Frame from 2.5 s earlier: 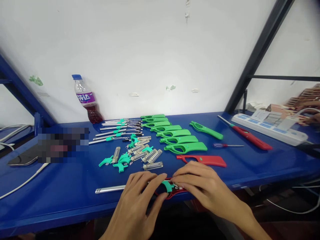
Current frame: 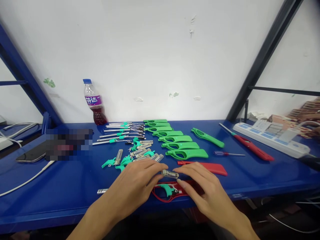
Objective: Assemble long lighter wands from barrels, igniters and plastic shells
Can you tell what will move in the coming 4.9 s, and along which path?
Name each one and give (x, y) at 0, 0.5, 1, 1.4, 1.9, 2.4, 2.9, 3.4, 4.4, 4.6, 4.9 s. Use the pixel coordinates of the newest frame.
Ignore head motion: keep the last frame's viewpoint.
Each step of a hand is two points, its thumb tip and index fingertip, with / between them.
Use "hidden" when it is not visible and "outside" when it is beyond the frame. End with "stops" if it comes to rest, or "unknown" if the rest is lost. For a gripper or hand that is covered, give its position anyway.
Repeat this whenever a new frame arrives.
clear gas canister: (170, 174) (181, 177) (180, 176) (180, 173) (182, 172) (191, 166) (197, 166) (191, 171) (186, 178) (184, 180) (183, 182)
small metal lever: hidden hidden hidden hidden hidden hidden hidden (155, 164) (177, 175) (179, 180) (180, 181)
left hand: (163, 174)/(168, 171) (154, 170)/(167, 160) (131, 165)/(133, 168) (129, 163)/(131, 168) (128, 162)/(131, 168) (129, 161)/(131, 166) (138, 164)/(139, 169) (163, 163)/(167, 166) (177, 171)/(179, 175) (176, 175)/(180, 181) (176, 176)/(185, 187)
right hand: (181, 181)/(175, 174) (181, 180)/(179, 178) (179, 179)/(178, 178) (179, 176)/(179, 174) (180, 174)/(180, 170) (188, 168)/(187, 165) (192, 168)/(192, 165) (190, 171)/(190, 169) (185, 178)/(185, 177) (185, 179)/(182, 179) (188, 177)/(183, 181)

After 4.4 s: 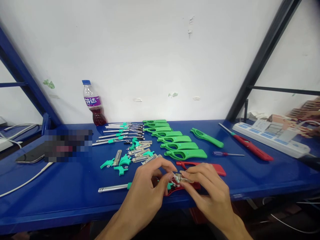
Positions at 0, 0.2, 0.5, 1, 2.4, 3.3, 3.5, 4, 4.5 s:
red lighter body with metal barrel and green trigger: (169, 187) (169, 187) (169, 187) (169, 187) (169, 184) (174, 183) (174, 183) (172, 183) (167, 183)
clear gas canister: (184, 178) (182, 181) (180, 182) (184, 182) (186, 173) (186, 173) (186, 173) (186, 174) (185, 171)
small metal lever: (175, 175) (176, 180) (177, 182) hidden (175, 167) stops
left hand: (174, 171)/(176, 175) (174, 176)/(178, 181) (173, 177)/(182, 188) (175, 177)/(179, 197) (169, 176)/(172, 180) (165, 173)/(168, 177) (164, 173)/(167, 176) (163, 174)/(167, 176) (159, 171)/(173, 164)
right hand: (183, 178)/(183, 178) (183, 179)/(180, 179) (186, 177)/(181, 181) (187, 177)/(180, 180) (183, 174)/(180, 171) (184, 175)/(180, 171) (184, 176)/(180, 171) (183, 176)/(181, 172) (185, 173)/(180, 169)

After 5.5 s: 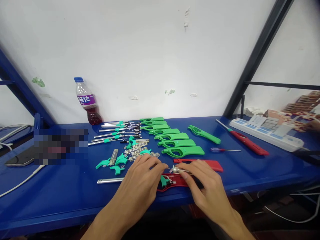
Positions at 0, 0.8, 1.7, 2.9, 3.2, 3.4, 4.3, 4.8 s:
left hand: (160, 170)/(170, 167) (159, 170)/(170, 172) (162, 172)/(170, 175) (164, 171)/(168, 176) (162, 170)/(170, 175) (162, 173)/(171, 174) (164, 169)/(168, 171) (164, 170)/(172, 170)

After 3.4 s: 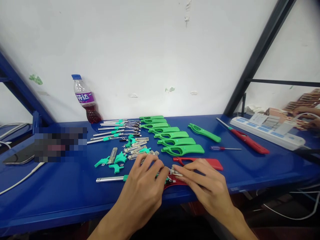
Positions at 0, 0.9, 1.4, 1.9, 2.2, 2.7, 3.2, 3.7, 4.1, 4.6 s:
red lighter body with metal barrel and green trigger: (166, 182) (165, 181) (166, 181) (166, 181) (163, 180) (162, 180) (159, 179) (163, 179) stops
clear gas canister: (178, 173) (180, 170) (180, 171) (180, 171) (183, 170) (183, 169) (179, 173) (177, 173) stops
left hand: (161, 171)/(169, 173) (163, 167)/(167, 170) (162, 169)/(170, 169) (162, 168)/(169, 170) (153, 168)/(155, 167) (148, 175)/(153, 178) (141, 174)/(149, 176) (163, 188)/(172, 174) (161, 186)/(169, 178) (161, 186)/(169, 182)
right hand: (184, 173)/(174, 166) (183, 171)/(175, 165) (184, 172)/(175, 164) (183, 172)/(174, 166) (180, 170)/(177, 168) (182, 168)/(178, 167) (180, 169)/(176, 170) (180, 170)/(174, 173) (179, 171)/(171, 173) (179, 170)/(178, 177)

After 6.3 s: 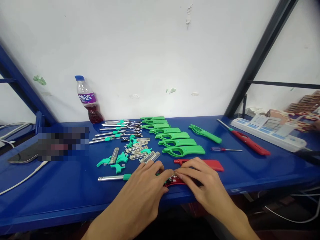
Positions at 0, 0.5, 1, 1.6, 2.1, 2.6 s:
red lighter body with metal barrel and green trigger: (167, 181) (165, 179) (159, 181) stops
red plastic shell cover: (204, 163) (198, 164) (198, 164) (169, 177) stops
clear gas canister: (177, 176) (183, 175) (183, 175) hidden hidden hidden
left hand: (163, 185)/(174, 178) (162, 182)/(172, 180) (135, 165)/(142, 165) (136, 171)/(147, 170) (144, 174)/(150, 177) (144, 172)/(151, 180)
right hand: (180, 173)/(174, 175) (201, 164)/(195, 159) (212, 168)/(209, 159) (185, 177)/(182, 169) (185, 180)/(182, 173) (186, 180)/(184, 179)

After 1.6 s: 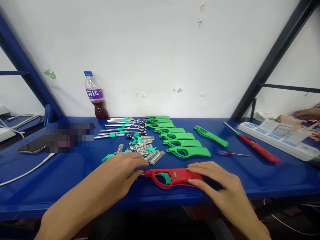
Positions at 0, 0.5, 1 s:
left hand: (141, 169)/(151, 168) (148, 172)/(154, 176) (149, 171)/(155, 179)
right hand: (191, 178)/(188, 170) (190, 181)/(187, 174) (191, 182)/(189, 180)

